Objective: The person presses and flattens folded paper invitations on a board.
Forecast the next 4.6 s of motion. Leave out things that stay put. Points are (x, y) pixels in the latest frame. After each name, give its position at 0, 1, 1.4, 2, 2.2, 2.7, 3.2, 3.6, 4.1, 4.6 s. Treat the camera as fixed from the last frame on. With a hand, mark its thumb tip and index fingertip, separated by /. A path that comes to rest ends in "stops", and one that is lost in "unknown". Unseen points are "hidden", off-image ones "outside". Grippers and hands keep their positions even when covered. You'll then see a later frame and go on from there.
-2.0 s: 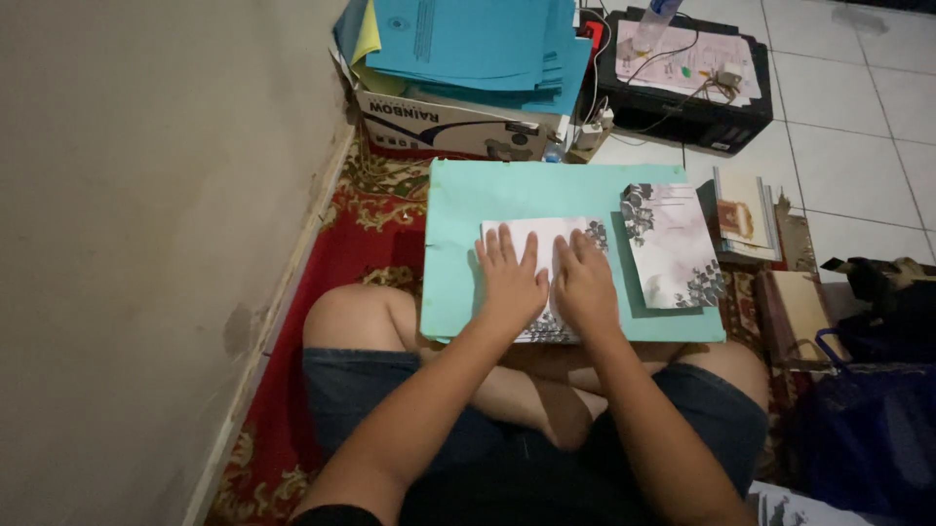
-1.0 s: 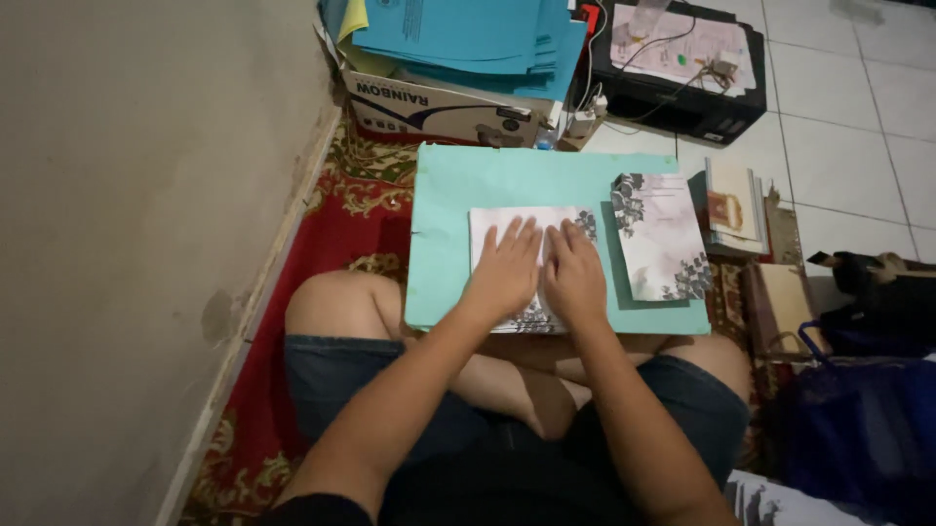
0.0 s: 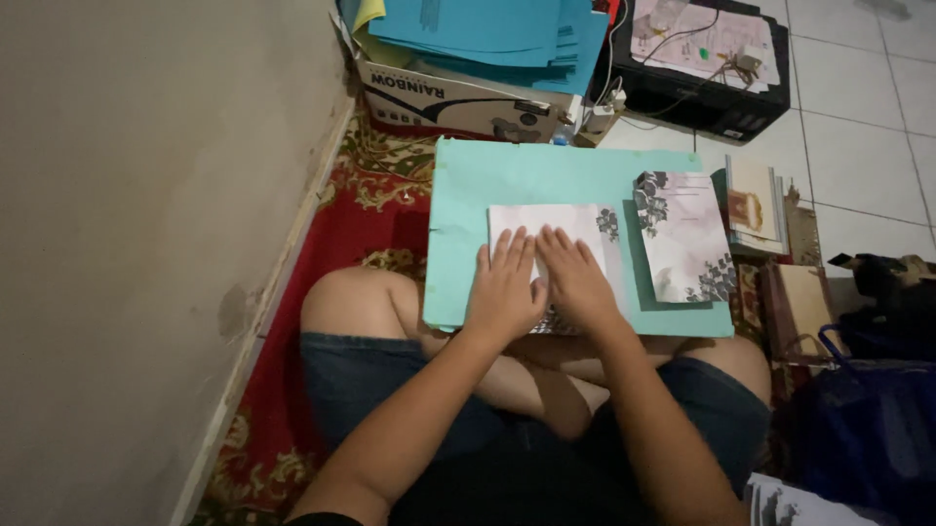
left hand: (539, 284)/(533, 239) (544, 284)/(533, 239) (543, 282)/(533, 239) (544, 282)/(536, 238) (542, 280)/(534, 239) (542, 280)/(533, 237) (556, 236)/(536, 203) (554, 291)/(552, 253) (556, 268)/(554, 234) (526, 266)/(515, 234)
right hand: (549, 272)/(535, 237) (550, 278)/(544, 242) (549, 262)/(544, 229) (542, 222)/(543, 195) (545, 261)/(544, 227) (545, 225)/(543, 198) (564, 246)/(569, 215) (565, 249)/(569, 216) (566, 249)/(571, 217) (637, 258)/(658, 240)

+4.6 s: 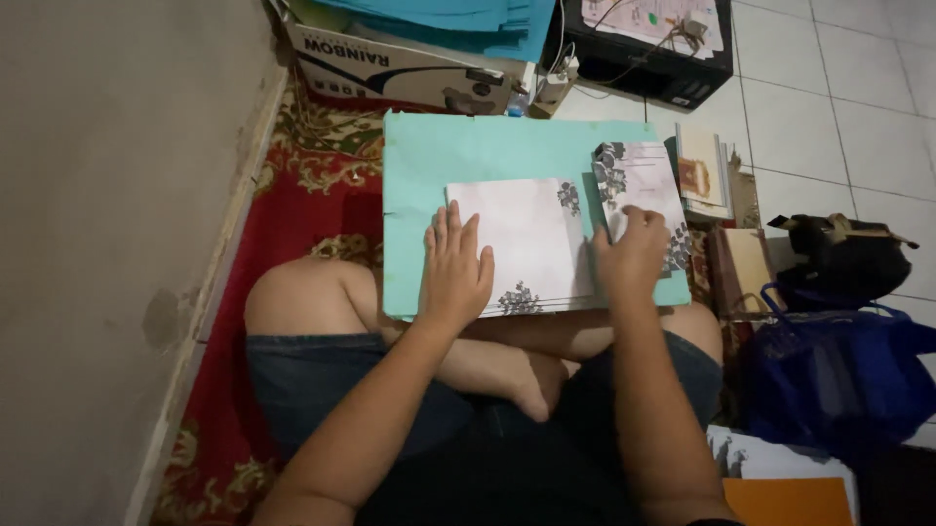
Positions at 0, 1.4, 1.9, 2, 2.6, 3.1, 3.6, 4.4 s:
left hand: (490, 252)/(475, 219) (484, 250)/(458, 209) (493, 250)/(464, 209) (496, 249)/(466, 209) (500, 248)/(478, 210) stops
right hand: (598, 236)/(618, 216) (579, 245)/(594, 221) (544, 258)/(563, 230) (534, 266)/(544, 236) (523, 281)/(512, 240) (514, 256)/(498, 220) (511, 226)/(496, 191) (514, 240)/(507, 205)

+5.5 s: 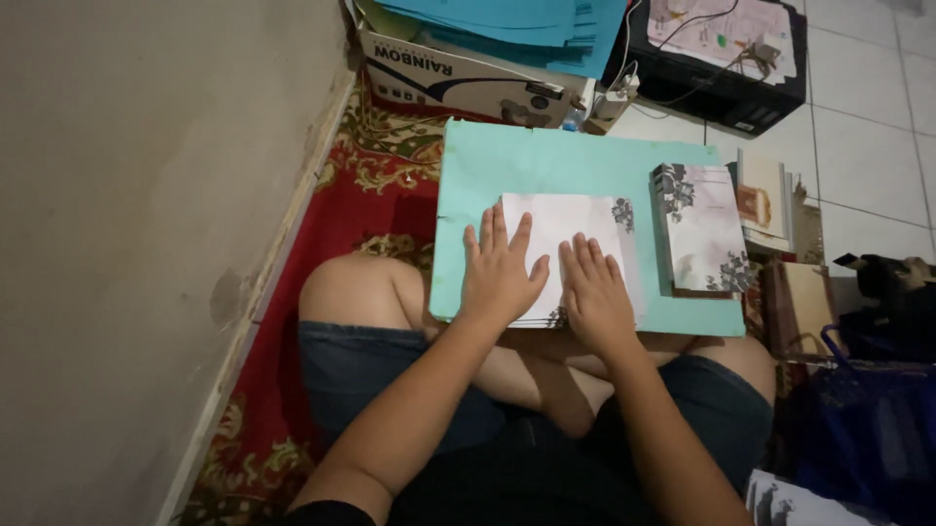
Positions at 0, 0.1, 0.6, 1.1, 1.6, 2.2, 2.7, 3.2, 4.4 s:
left hand: (547, 258)/(527, 218) (548, 261)/(528, 219) (541, 259)/(528, 220) (539, 260)/(528, 221) (539, 261)/(528, 221) (536, 259)/(525, 221) (535, 258)/(525, 220) (536, 258)/(525, 221) (569, 289)/(571, 252)
right hand: (568, 282)/(560, 243) (567, 281)/(560, 242) (569, 275)/(559, 239) (563, 243)/(554, 209) (566, 249)/(560, 218) (570, 281)/(543, 239) (565, 266)/(547, 232) (567, 233)/(558, 200) (577, 259)/(576, 223)

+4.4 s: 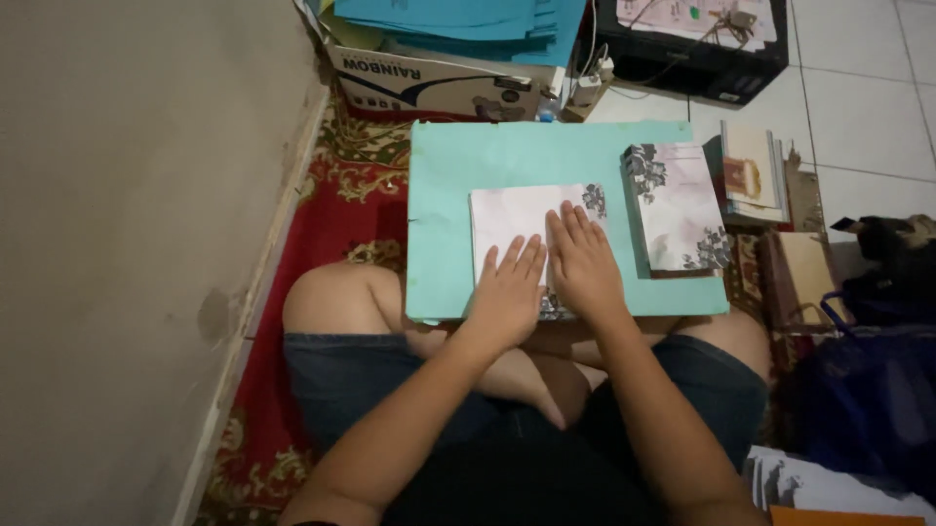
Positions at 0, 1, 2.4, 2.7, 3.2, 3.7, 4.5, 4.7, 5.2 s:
left hand: (543, 283)/(544, 245) (518, 257)/(516, 221) stops
right hand: (551, 252)/(549, 216) (537, 263)/(529, 225) (544, 275)/(537, 236) (538, 249)/(530, 211) (547, 271)/(535, 234) (541, 244)/(534, 212) (538, 239)/(532, 209) (542, 270)/(534, 237) (538, 240)/(531, 210)

